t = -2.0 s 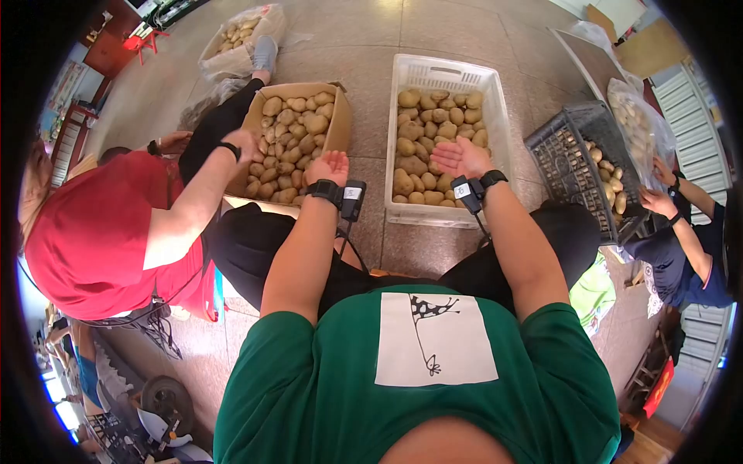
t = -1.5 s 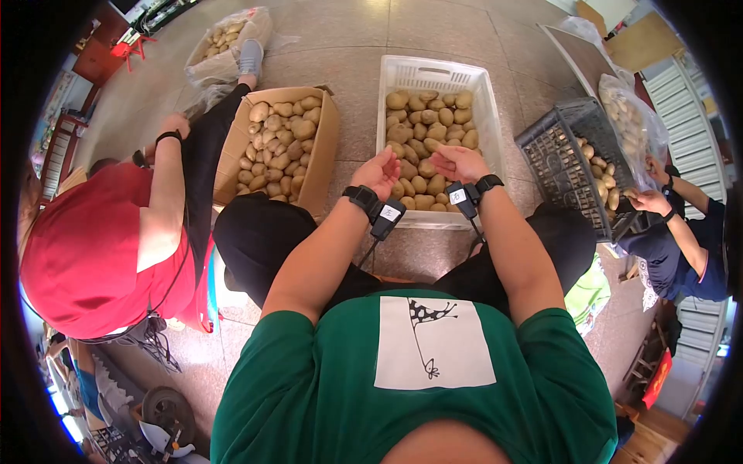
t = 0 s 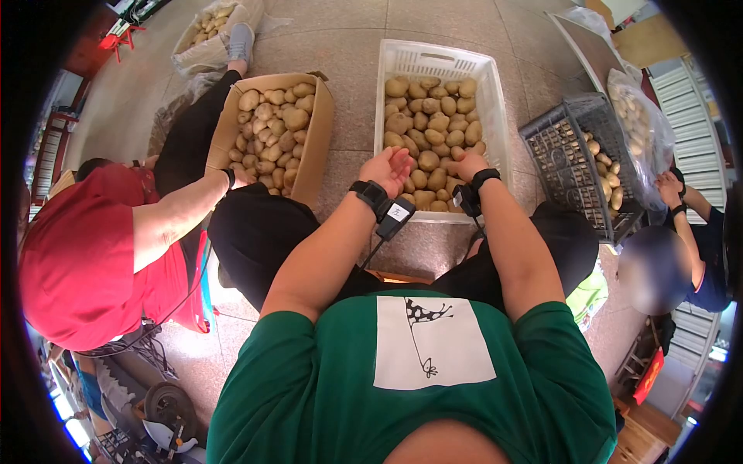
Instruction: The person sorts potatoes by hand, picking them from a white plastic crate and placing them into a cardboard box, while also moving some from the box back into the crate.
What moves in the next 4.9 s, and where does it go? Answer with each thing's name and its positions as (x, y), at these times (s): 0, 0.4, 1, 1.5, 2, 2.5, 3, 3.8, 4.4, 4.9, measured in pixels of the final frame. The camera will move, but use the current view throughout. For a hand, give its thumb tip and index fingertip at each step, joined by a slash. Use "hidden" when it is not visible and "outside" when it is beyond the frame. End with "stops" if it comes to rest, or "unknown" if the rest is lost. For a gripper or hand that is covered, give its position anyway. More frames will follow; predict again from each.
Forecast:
small tan potato: hidden hidden hidden hidden hidden hidden hidden (376, 149) (292, 166) hidden
left hand: (392, 149)/(398, 151) (388, 148)/(398, 145) (386, 96)/(395, 98) (400, 115)/(406, 119) (405, 120)/(410, 125) (397, 120)/(403, 124) (396, 127)/(402, 131) (379, 128)/(384, 136) (285, 152)/(286, 159) (258, 165)/(264, 167)
right hand: (449, 162)/(457, 163) (450, 185)/(458, 180) (468, 142)/(477, 134) (465, 165)/(471, 149) (468, 173)/(476, 157) (471, 170)/(477, 165) (465, 165)/(469, 152) (412, 159)/(406, 142) (425, 175)/(423, 163) (432, 181)/(434, 170)

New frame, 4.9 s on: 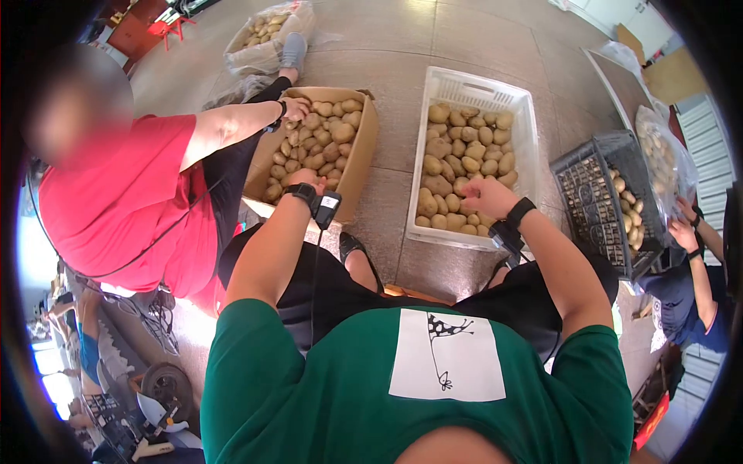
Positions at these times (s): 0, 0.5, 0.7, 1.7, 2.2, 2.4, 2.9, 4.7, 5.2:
left hand: (302, 170)/(307, 173) (331, 154)/(337, 159) (370, 150)/(372, 151) (418, 149)/(421, 154) (409, 149)/(413, 151) (409, 148)/(411, 151) (413, 161)/(414, 166) (311, 189)/(316, 187) (357, 158)/(359, 164)
right hand: (465, 204)/(468, 194) (467, 203)/(470, 194) (475, 204)/(477, 193) (433, 179)/(433, 159) (433, 184)/(428, 172) (441, 182)/(439, 179) (442, 183)/(444, 188) (450, 214)/(451, 207) (457, 206)/(457, 199)

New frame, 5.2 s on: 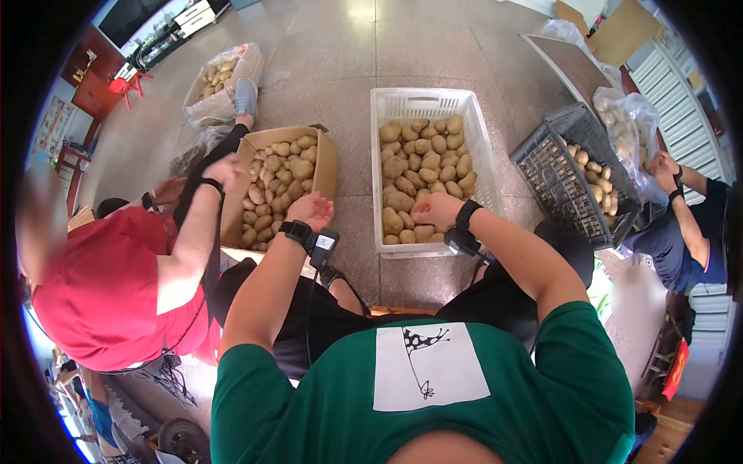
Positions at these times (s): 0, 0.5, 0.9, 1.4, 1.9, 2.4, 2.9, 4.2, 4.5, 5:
left hand: (318, 192)/(321, 197) (365, 165)/(366, 163) (357, 161)/(362, 160) (355, 157)/(360, 158) (352, 156)/(357, 156) (348, 159)/(353, 159) (338, 152)/(343, 152) (352, 161)/(356, 159) (349, 159)/(354, 158) (337, 155)/(342, 157)
right hand: (419, 219)/(419, 212) (436, 161)/(440, 146) (420, 148)/(424, 131) (416, 164)/(414, 145) (428, 182)/(412, 178) (423, 183)/(421, 171) (386, 174)/(380, 152) (420, 198)/(418, 195) (431, 169)/(431, 159) (411, 152)/(420, 134)

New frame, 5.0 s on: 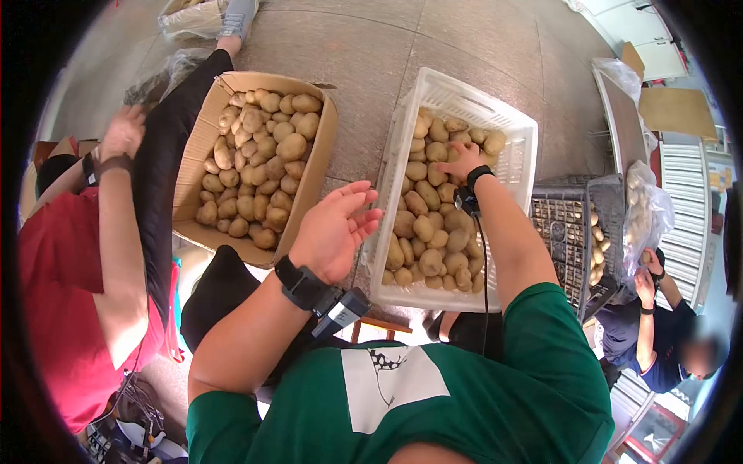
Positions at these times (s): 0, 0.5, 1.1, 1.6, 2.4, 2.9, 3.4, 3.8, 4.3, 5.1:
plump tan potato: (495, 142) (495, 142) (495, 142) (495, 142) (495, 142) (494, 143) (487, 168) (480, 191) (469, 223) (435, 271)
left hand: (361, 196)/(365, 188) (371, 198)/(374, 188) (372, 198)/(376, 188) (376, 203)/(381, 194) (394, 218)/(397, 205) (381, 204)/(384, 194) (381, 194)/(382, 187) (386, 200)/(389, 191) (402, 221)/(404, 207) (425, 271)/(428, 268)
right hand: (438, 165)/(454, 141) (427, 166)/(446, 142) (430, 176)/(445, 164) (444, 194)/(439, 174) (465, 235)/(465, 219) (482, 150)/(500, 136) (482, 148)/(500, 132) (470, 179)/(468, 168) (472, 235)/(469, 223) (433, 294)/(432, 268)

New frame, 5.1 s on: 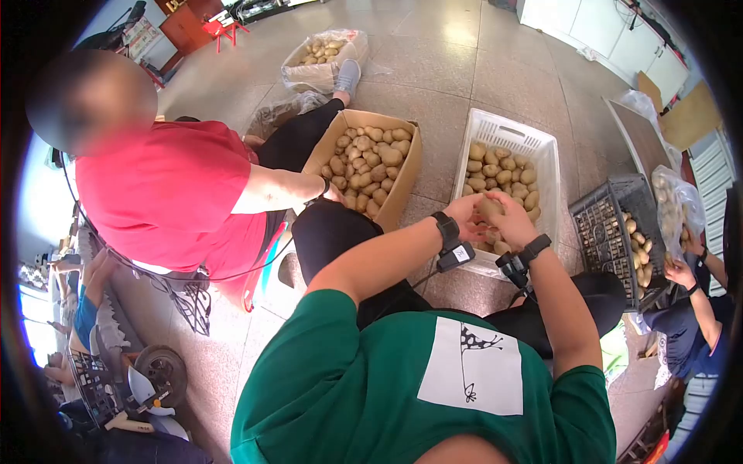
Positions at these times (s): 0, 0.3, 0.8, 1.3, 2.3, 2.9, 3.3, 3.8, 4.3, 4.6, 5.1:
plump tan potato: (490, 209) (445, 209) hidden hidden hidden hidden hidden hidden hidden hidden hidden
brown potato: hidden hidden hidden hidden hidden (502, 220) (471, 217) hidden hidden hidden hidden
left hand: (482, 197)/(485, 206) (443, 186)/(447, 198) (366, 185)/(373, 193) (354, 195)/(366, 200) (408, 180)/(419, 180) (459, 196)/(463, 201) (471, 204)/(477, 214) (433, 193)/(430, 190) (378, 189)/(376, 189) (366, 191)/(365, 195) (360, 196)/(358, 194)
right hand: (489, 211)/(486, 198) (492, 221)/(492, 208) (509, 243)/(513, 235) (505, 243)/(513, 235) (494, 253)/(508, 247) (501, 229)/(511, 220) (474, 228)/(481, 213) (480, 234)/(484, 224) (482, 247)/(488, 237) stops

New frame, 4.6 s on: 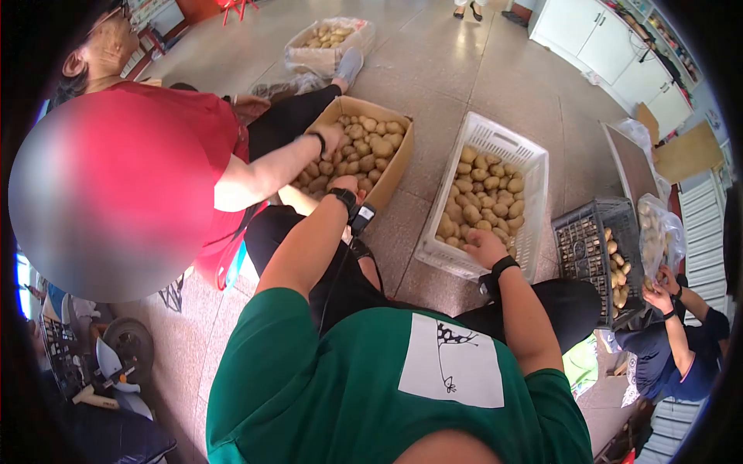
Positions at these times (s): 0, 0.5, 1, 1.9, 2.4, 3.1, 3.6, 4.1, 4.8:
round light brown potato: hidden hidden hidden hidden hidden (467, 230) (457, 191) hidden hidden
left hand: (353, 179)/(352, 183) (346, 183)/(345, 181) (345, 174)/(351, 182) (422, 174)/(420, 178) (439, 175)/(437, 179) (431, 176)/(431, 180) (441, 177)/(444, 187) (403, 177)/(397, 182) (351, 195)/(346, 194)
right hand: (467, 248)/(473, 241) (466, 248)/(471, 238) (467, 248)/(472, 240) (467, 247)/(470, 238) (464, 247)/(473, 230) (467, 244)/(469, 233) (462, 200)/(468, 181) (463, 216)/(467, 200) (461, 227)/(463, 216)

